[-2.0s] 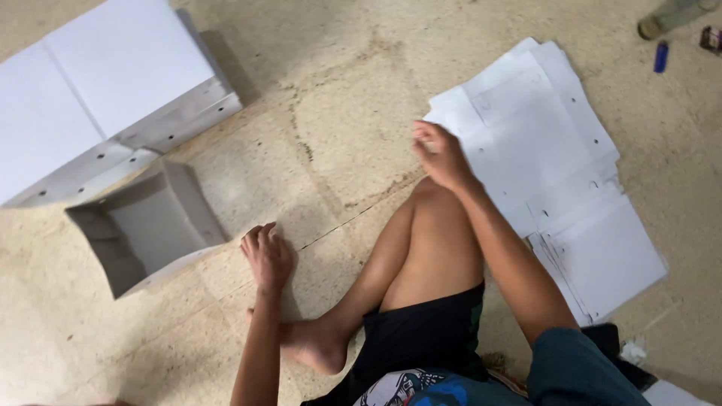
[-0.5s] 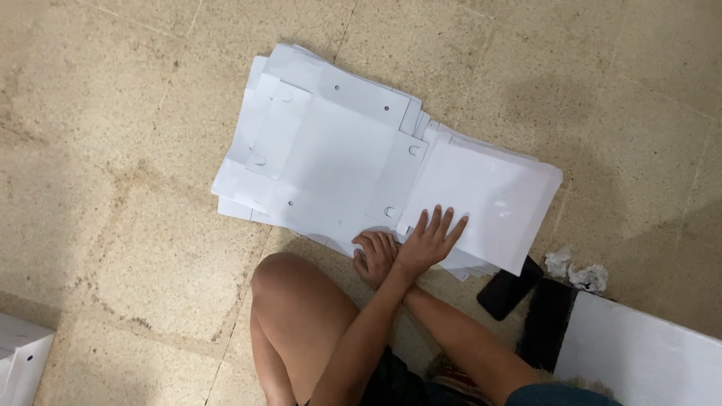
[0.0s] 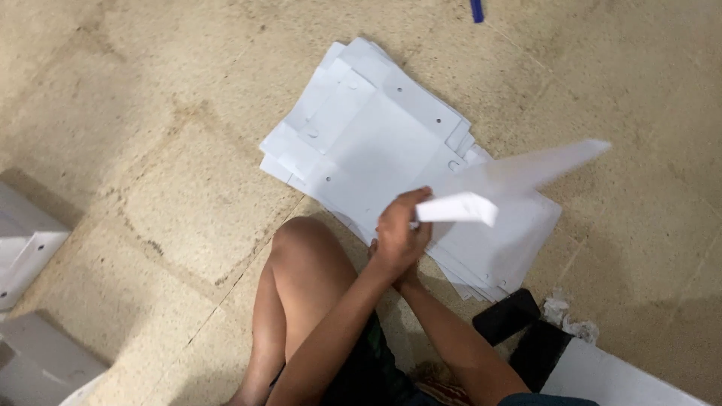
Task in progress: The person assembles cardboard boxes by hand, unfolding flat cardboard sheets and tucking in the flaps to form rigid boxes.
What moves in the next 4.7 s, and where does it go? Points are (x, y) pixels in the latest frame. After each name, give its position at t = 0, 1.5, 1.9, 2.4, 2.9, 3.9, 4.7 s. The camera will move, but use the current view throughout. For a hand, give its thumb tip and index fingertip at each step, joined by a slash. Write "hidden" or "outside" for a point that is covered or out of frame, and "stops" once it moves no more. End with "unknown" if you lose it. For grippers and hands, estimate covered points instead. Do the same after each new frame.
white and grey cardboard box lid: (508, 183) (114, 294) (103, 291) (104, 288) (105, 287) (100, 281) (97, 283)
left hand: (428, 208)/(425, 194) (191, 286)/(166, 272) (205, 286)/(185, 274) (222, 285)/(203, 278) (198, 307)/(194, 303) (179, 308)/(176, 305) (174, 313)/(161, 312)
right hand: (377, 247)/(377, 238) (210, 266)/(209, 242) (184, 259)/(190, 244) (192, 256)/(196, 239) (188, 233)/(196, 209) (197, 232)/(186, 200) (199, 235)/(182, 208)

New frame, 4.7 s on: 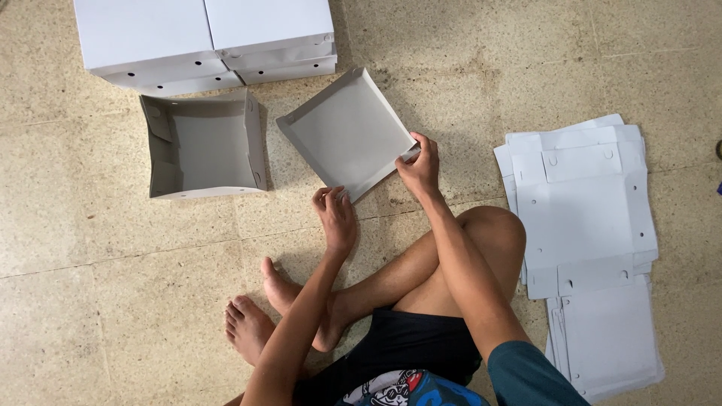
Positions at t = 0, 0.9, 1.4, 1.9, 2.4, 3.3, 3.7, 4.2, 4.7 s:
left hand: (347, 197)/(344, 189) (348, 197)/(345, 188) (346, 196)/(327, 183) (342, 191)/(330, 180) (338, 199)/(336, 178) (331, 197)/(330, 184) (336, 195)/(338, 189) (336, 190)/(317, 177) (334, 193)/(327, 184)
right hand: (399, 161)/(411, 134) (398, 160)/(410, 134) (399, 160)/(412, 135) (396, 170)/(407, 144) (411, 177)/(417, 155) (396, 167)/(404, 147) (401, 162)/(405, 144) (395, 164)/(400, 150) (397, 161)/(400, 155)

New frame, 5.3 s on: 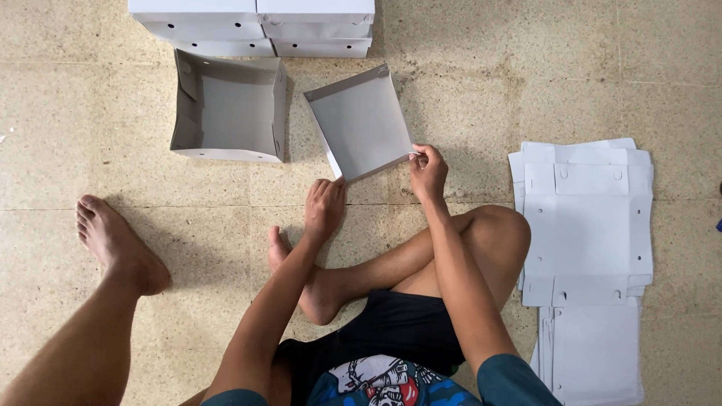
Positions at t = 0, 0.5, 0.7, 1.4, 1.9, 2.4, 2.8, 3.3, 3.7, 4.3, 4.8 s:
left hand: (346, 183)/(344, 185) (346, 180)/(337, 163) (344, 178)/(332, 161) (333, 179)/(331, 166) (350, 183)/(346, 174) (339, 180)/(320, 154) (351, 186)/(346, 179) (341, 184)/(339, 170) (361, 200)/(350, 172) (351, 185)/(339, 170) (333, 181)/(321, 156)
right hand: (410, 157)/(411, 149) (402, 160)/(404, 148) (404, 160)/(408, 145) (405, 163)/(405, 152) (408, 160)/(420, 138) (405, 164)/(413, 155) (388, 163)/(390, 173) (415, 156)/(420, 144) (416, 158)/(417, 145) (415, 159)/(419, 153) (410, 153)/(415, 148)

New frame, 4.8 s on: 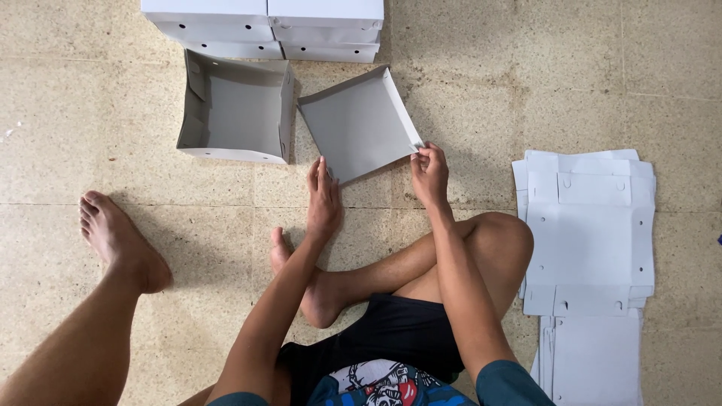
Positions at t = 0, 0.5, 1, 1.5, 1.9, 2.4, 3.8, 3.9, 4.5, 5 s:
left hand: (335, 182)/(324, 157) (336, 176)/(322, 164) (329, 178)/(324, 162) (329, 178)/(325, 161) (329, 177)/(328, 163) (332, 178)/(325, 163) (328, 177)/(325, 165) (329, 178)/(325, 165) (329, 180)/(324, 161) (345, 183)/(348, 173)
right hand: (412, 156)/(418, 151) (411, 158)/(420, 144) (408, 157)/(413, 148) (406, 168)/(410, 159) (402, 168)/(408, 160) (401, 169)/(408, 164) (406, 170)/(409, 163) (407, 170)/(411, 163) (409, 164)/(413, 164) (409, 166)/(428, 147)

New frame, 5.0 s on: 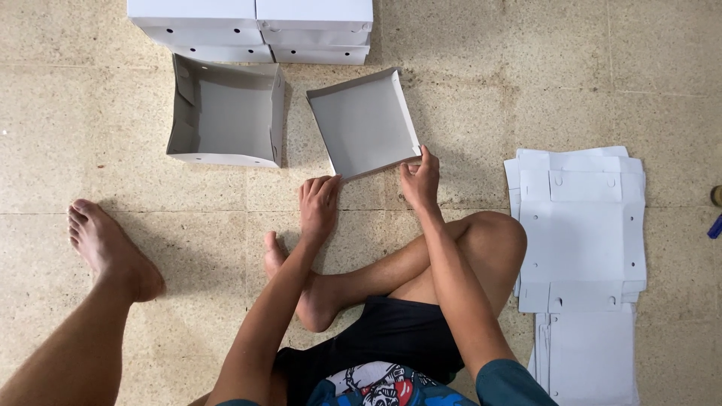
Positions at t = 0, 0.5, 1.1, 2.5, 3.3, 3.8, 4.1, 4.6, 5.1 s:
white and grey cardboard box lid: (363, 123) (363, 124) (368, 127) (347, 141) (346, 135) (344, 133) (340, 132) (330, 139) (330, 142)
left hand: (339, 186)/(341, 176) (337, 185)/(340, 175) (337, 188)/(323, 164) (351, 197)/(350, 184) (354, 195)/(350, 186) (341, 192)/(344, 176) (360, 198)/(361, 183) (377, 194)/(367, 188) (377, 194)/(373, 186)
right hand: (403, 168)/(422, 148) (402, 167)/(425, 144) (407, 164)/(419, 160) (386, 169)/(383, 177) (406, 159)/(404, 153) (385, 178)/(391, 177) (374, 184)/(380, 187) stops

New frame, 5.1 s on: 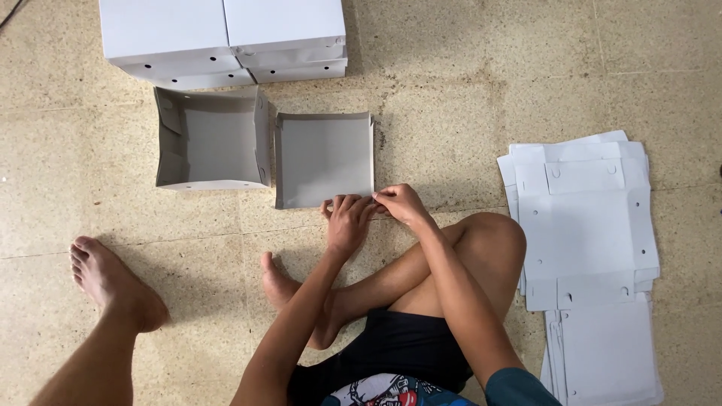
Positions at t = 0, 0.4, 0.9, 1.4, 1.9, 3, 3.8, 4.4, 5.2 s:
left hand: (377, 208)/(371, 200) (376, 207)/(372, 202) (375, 206)/(370, 200) (374, 206)/(371, 200) (375, 192)/(370, 189) (373, 192)/(371, 189) (372, 193)/(372, 190) (375, 196)/(373, 194) (372, 200)/(371, 198)

